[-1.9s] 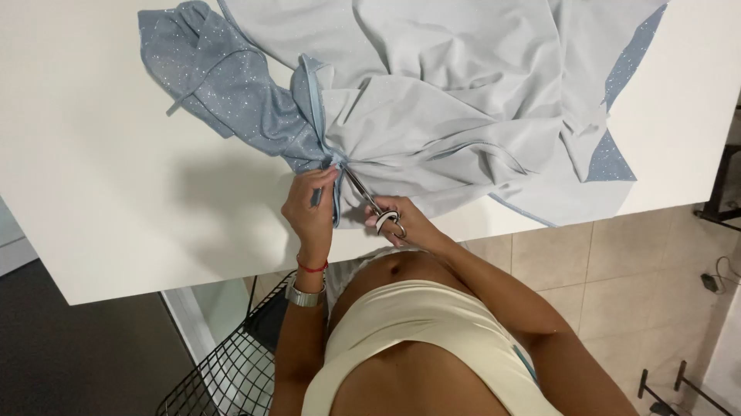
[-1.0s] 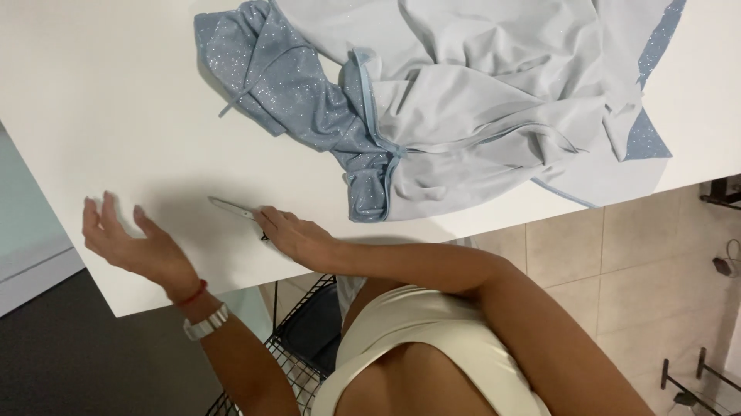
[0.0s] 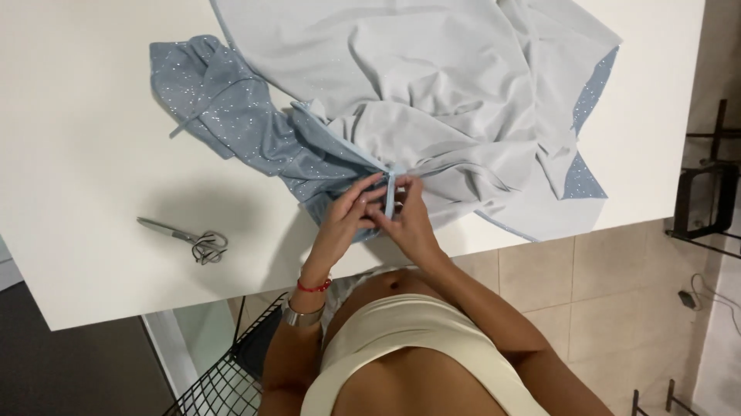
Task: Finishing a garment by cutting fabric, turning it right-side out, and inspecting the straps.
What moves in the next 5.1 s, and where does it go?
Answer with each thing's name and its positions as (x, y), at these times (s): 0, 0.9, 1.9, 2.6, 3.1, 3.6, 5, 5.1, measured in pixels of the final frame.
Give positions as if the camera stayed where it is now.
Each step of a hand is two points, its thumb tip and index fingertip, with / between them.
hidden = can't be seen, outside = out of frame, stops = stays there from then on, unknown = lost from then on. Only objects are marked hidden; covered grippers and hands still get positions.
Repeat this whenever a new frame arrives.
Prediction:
sparkly blue dress with pale lining: (394, 127) (458, 138) (433, 135) (431, 133) (430, 134) (431, 137) stops
left hand: (364, 197)/(380, 174) (370, 332)/(404, 305) (483, 198)/(487, 187) (480, 202)/(489, 189) (487, 206)/(478, 196) (480, 206)/(473, 202) (484, 209)/(478, 208) (485, 210)/(476, 211)
right hand: (369, 211)/(396, 185) (608, 291)/(607, 276) (497, 193)/(482, 187) (494, 198)/(486, 201) (486, 206)/(483, 202) (490, 182)/(486, 197) (487, 208)/(487, 203) (491, 207)/(491, 204)

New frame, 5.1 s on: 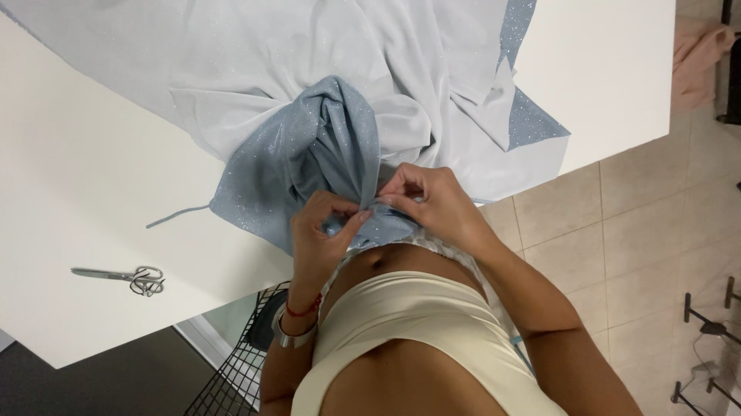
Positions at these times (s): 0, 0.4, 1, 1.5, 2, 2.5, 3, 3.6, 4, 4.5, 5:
sparkly blue dress with pale lining: (338, 116) (339, 116) (341, 118) (340, 120) (340, 119) (340, 120) (338, 119) (339, 121) (341, 121) (308, 125) (308, 117)
left hand: (369, 209)/(359, 213) (368, 214)/(358, 218) (355, 222)/(348, 224) (364, 218)/(361, 223) (378, 207)/(371, 213) (373, 201)/(369, 209) (373, 201)/(369, 211) (373, 203)/(366, 208) (349, 211)/(344, 221) (241, 280)/(248, 267) (339, 228)/(341, 211)
right hand: (381, 201)/(383, 196) (384, 201)/(390, 197) (416, 159)/(421, 157) (394, 202)/(402, 146) (395, 217)/(399, 135) (405, 217)/(403, 134) (401, 217)/(395, 131) (402, 213)/(392, 129) (409, 196)/(399, 124) (397, 199)/(387, 178) (395, 168)/(383, 147)

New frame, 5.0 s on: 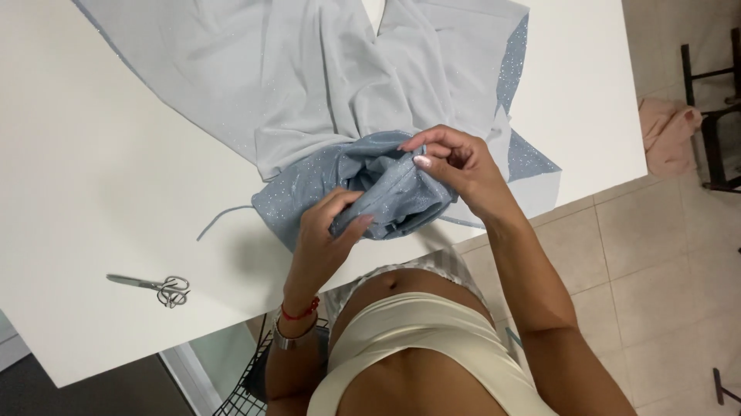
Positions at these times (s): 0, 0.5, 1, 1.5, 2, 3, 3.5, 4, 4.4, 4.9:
sparkly blue dress with pale lining: (353, 121) (357, 117) (352, 119) (351, 119) (350, 122) (364, 124) (314, 55) (324, 1) (342, 24) (329, 52)
left hand: (370, 212)/(371, 203) (363, 200)/(372, 212) (389, 217)/(374, 215) (393, 215)/(385, 209) (391, 214)/(385, 215) (331, 180)/(319, 169) outside outside outside outside
right hand: (418, 164)/(409, 148) (420, 161)/(411, 145) (412, 161)/(404, 145) (403, 189)/(384, 170) (380, 187)/(385, 172) (411, 242)/(401, 168) (529, 32)/outside outside outside outside

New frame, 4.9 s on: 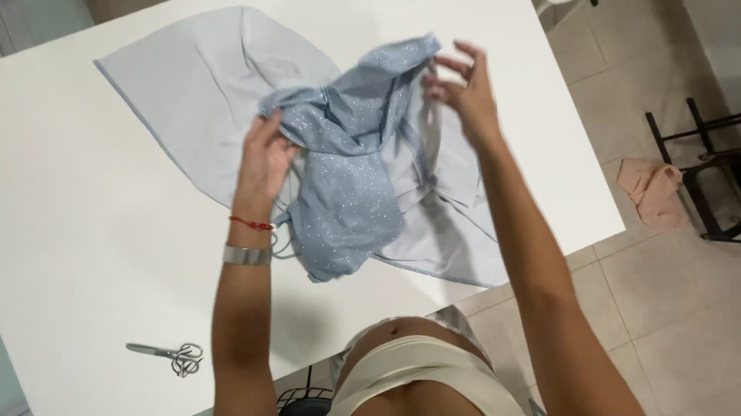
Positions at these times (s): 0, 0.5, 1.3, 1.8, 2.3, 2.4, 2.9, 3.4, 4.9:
sparkly blue dress with pale lining: (336, 150) (359, 168) (360, 176) (352, 189) (358, 200) (356, 199) (353, 192) (356, 201) (351, 199)
left hand: (280, 117)/(288, 113) (320, 210)/(317, 205) (356, 244)/(342, 220) (327, 292)/(298, 272) (288, 308)/(249, 308) (283, 294)/(248, 289) (261, 275)/(269, 270) (262, 293)/(246, 284) (300, 279)/(307, 272)
right hand: (439, 88)/(448, 54) (379, 200)/(378, 195) (449, 203)/(457, 194) (321, 283)/(311, 246) (320, 285)/(307, 250) (330, 287)/(320, 262) (357, 273)/(360, 265) (364, 272)/(359, 268) (347, 287)/(346, 282)

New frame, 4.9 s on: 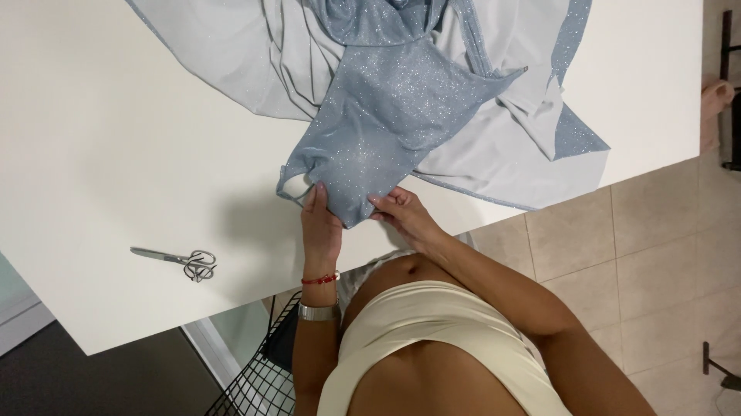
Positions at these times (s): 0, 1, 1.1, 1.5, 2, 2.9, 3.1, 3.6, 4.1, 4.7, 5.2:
left hand: (319, 187)/(326, 179) (343, 192)/(323, 168) (344, 195)/(327, 174) (340, 197)/(325, 173) (320, 177)/(334, 167) (331, 187)/(332, 187) (333, 186)/(335, 186) (333, 189)/(335, 188) (333, 177)/(347, 172) (368, 173)/(352, 169) (331, 187)/(330, 176)
right hand: (372, 199)/(369, 193) (394, 180)/(392, 184) (400, 177)/(398, 178) (404, 169)/(405, 168) (397, 179)/(392, 169) (403, 160)/(401, 151) (396, 164)/(398, 150) (402, 157)/(400, 156) (416, 151)/(409, 152) (406, 154)/(403, 151) (416, 150)/(412, 149)

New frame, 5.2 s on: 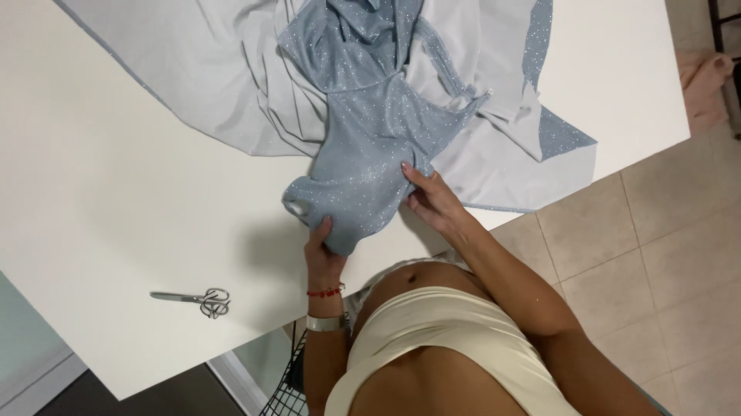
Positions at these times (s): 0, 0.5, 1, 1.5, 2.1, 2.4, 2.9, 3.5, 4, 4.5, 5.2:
left hand: (326, 213)/(325, 202) (338, 188)/(327, 173) (338, 178)/(316, 173) (334, 193)/(324, 178) (365, 207)/(339, 183) (366, 195)/(338, 187) (355, 187)/(332, 175) (362, 184)/(340, 173) (334, 210)/(337, 203) (360, 198)/(343, 180) (365, 195)/(335, 178)
right hand: (403, 168)/(400, 167) (420, 158)/(415, 149) (406, 158)/(408, 152) (406, 155)/(409, 148) (403, 162)/(403, 153) (420, 151)/(419, 146) (429, 164)/(420, 169) (399, 167)/(405, 173) (409, 164)/(416, 149) (408, 168)/(413, 152) (394, 176)/(409, 145)

